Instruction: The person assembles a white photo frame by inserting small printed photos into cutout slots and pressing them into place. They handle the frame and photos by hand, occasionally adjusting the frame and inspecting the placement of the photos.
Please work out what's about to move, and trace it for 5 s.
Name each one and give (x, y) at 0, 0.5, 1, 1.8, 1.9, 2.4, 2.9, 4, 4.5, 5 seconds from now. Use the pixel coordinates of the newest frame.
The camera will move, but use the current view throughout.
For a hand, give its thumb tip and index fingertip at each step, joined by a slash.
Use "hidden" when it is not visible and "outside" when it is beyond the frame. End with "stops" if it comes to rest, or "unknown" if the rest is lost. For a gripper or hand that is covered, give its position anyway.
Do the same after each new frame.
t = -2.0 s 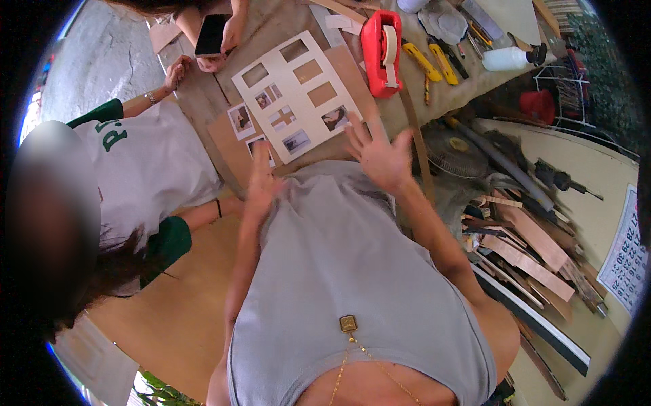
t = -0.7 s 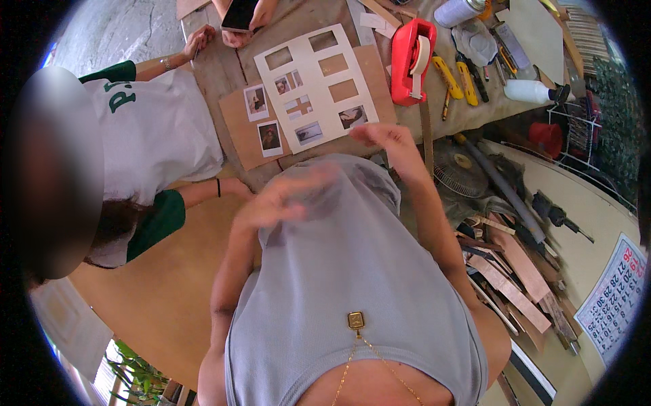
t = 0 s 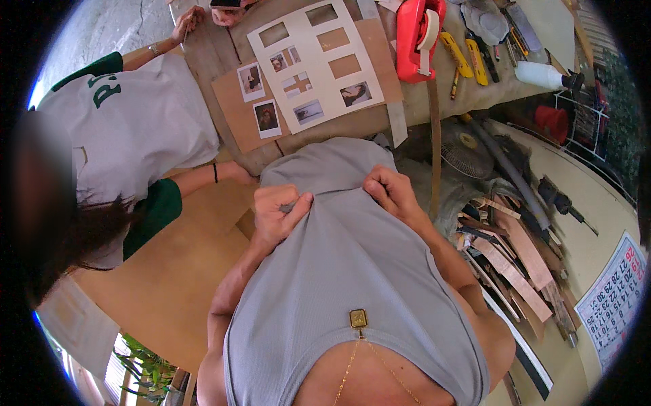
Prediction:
white spray bottle with black trigger: (543, 76) (543, 76) (543, 76) (507, 160) (493, 168) (487, 180) (489, 187) (566, 97) (547, 75) (547, 75)
left hand: (310, 194)/(291, 208) (275, 159)/(279, 163) (320, 114)/(320, 116) (553, 127)/(544, 138) (543, 137)/(535, 147) (520, 170)/(517, 171) (524, 171)/(515, 174) (493, 160)/(489, 161) (533, 110)/(540, 123) (543, 158)/(540, 139)
right hand: (365, 186)/(367, 187) (401, 139)/(392, 138) (472, 126)/(478, 121) (515, 152)/(532, 146) (501, 160)/(516, 155) (493, 177)/(501, 171) (496, 183)/(502, 182) (568, 96)/(582, 97) (552, 93)/(561, 92) (536, 161)/(530, 148)

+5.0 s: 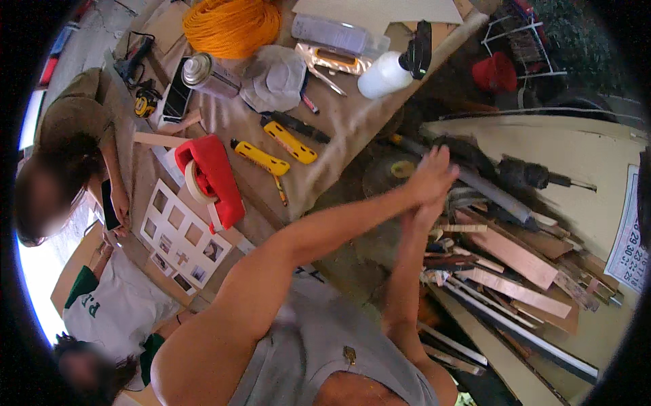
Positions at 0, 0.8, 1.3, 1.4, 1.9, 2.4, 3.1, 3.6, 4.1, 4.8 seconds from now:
grey and blue cloth: (274, 78) (274, 79) (430, 286) (429, 340) (381, 396) (385, 388) (436, 359) (443, 375) (447, 385) (449, 361)
left hand: (456, 175)/(447, 147) (346, 176)/(353, 180) (453, 256)/(470, 220) (450, 321)/(477, 285) (374, 402)/(391, 377) (411, 398)/(441, 365) (381, 341)/(433, 327) (419, 366)/(434, 320) (394, 367)/(430, 352) (383, 378)/(454, 342)
right hand: (448, 186)/(439, 168) (294, 75)/(306, 73) (474, 265)/(469, 261) (456, 304)/(450, 300) (408, 367)/(401, 361) (426, 355)/(416, 351) (478, 333)/(456, 329) (479, 337)/(457, 349) (478, 370)/(461, 382) (470, 345)/(462, 325)

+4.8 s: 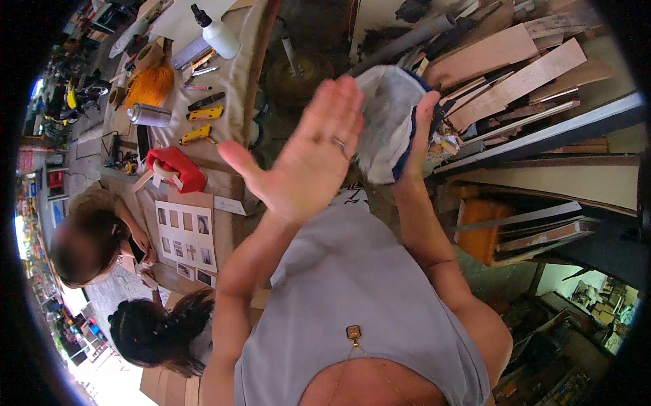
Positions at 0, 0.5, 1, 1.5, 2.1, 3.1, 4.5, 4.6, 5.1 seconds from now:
grey and blue cloth: (388, 122) (413, 128) (333, 147) (389, 142) (416, 141) (417, 155) (275, 176) (272, 178) (272, 170)
left hand: (217, 144)/(336, 84) (201, 135)/(339, 149) (347, 243)/(330, 112) (260, 162)/(308, 105) (302, 203)/(299, 120) (298, 246)/(331, 161) (302, 215)/(290, 159) (290, 216)/(285, 152) (269, 188)/(246, 165)
right hand: (413, 93)/(373, 84) (372, 135)/(369, 115) (360, 84)/(324, 133) (450, 148)/(383, 152) (477, 88)/(428, 100) (499, 151)/(423, 123) (293, 180)/(272, 202) (290, 181)/(258, 191) (285, 160)/(264, 144)

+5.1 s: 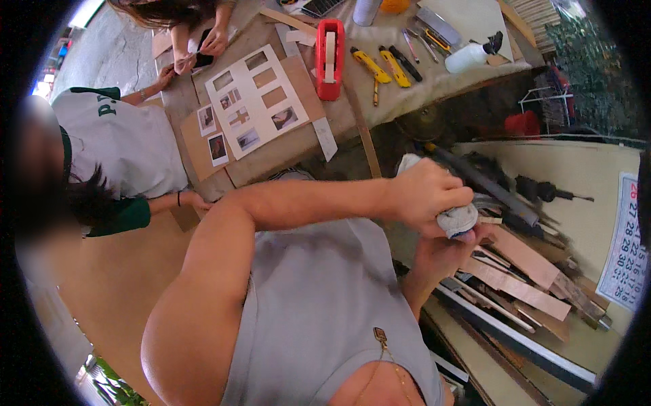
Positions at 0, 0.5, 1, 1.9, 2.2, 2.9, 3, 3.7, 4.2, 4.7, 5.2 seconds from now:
grey and blue cloth: (455, 216) (435, 212) (410, 185) (491, 203) (427, 187) (401, 55) (395, 54) stops
left hand: (451, 227)/(462, 201) (435, 207)/(442, 202) (415, 241)/(490, 149) (409, 146)/(499, 173) (457, 251)/(439, 236) unknown
right hand: (487, 239)/(481, 210) (434, 192)/(446, 186) (461, 178)/(435, 150) (545, 228)/(554, 183) (462, 187)/(464, 198) (399, 34)/(427, 23) (392, 34)/(415, 26) (282, 151)/(288, 140) (290, 117)/(299, 106) (299, 99)/(302, 90) (299, 95)/(304, 94)

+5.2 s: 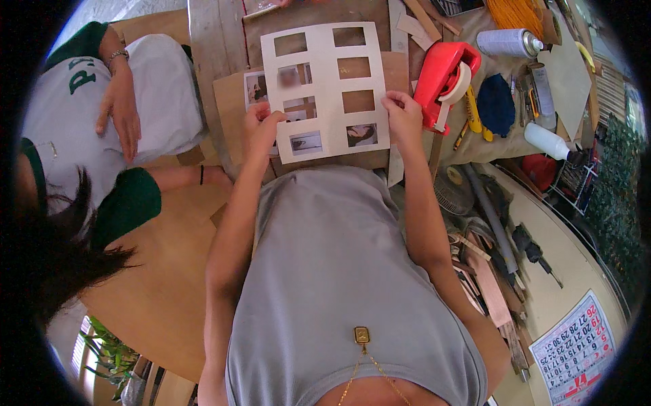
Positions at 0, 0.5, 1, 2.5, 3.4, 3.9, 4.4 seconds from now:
white photo frame with cutout slots: (325, 90) (304, 97) (307, 120) (289, 76) (277, 196) (282, 181) (287, 183)
small printed photo: (307, 73) (307, 73) (307, 73) (307, 73) (307, 73) (307, 73) (325, 83)
left hand: (283, 115)/(271, 107) (271, 170)/(272, 160) (315, 180)/(322, 174) (291, 146)/(294, 135) (226, 164)/(251, 136) (210, 175)/(235, 138) (212, 164)/(240, 129)
right hand: (384, 99)/(387, 96) (365, 62)/(360, 51) (326, 55)/(316, 53) outside (349, 236)/(339, 234) (328, 82)/(323, 53) (326, 71)/(330, 46)

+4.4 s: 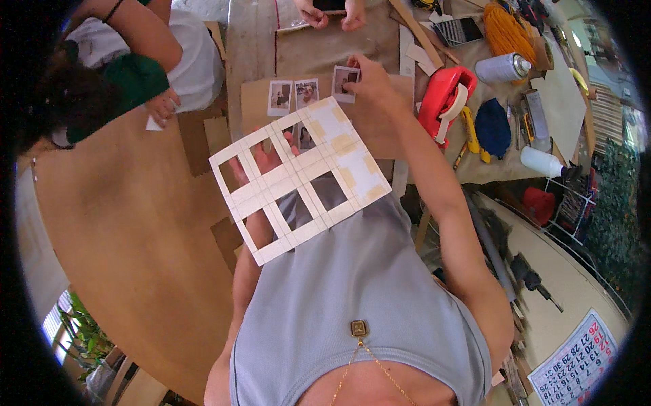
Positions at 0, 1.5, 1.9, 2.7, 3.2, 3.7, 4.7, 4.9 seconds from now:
white photo frame with cutout slots: (298, 178) (311, 135) (338, 145) (355, 163) (349, 177) (351, 186) (349, 181) (351, 179)
small printed photo: (346, 84) (411, 244) (443, 280) (443, 285) (438, 277) (437, 281) (424, 243) (425, 239)
left hand: (230, 151)/(261, 125) (214, 160)/(216, 141) (237, 149)/(241, 125) unknown
right hand: (344, 88)/(349, 65) (441, 143)/(423, 134) (452, 144)/(425, 136) (435, 187)/(421, 155) (424, 212)/(424, 156) (423, 225)/(425, 167) (425, 226)/(429, 177) (426, 226)/(429, 177)

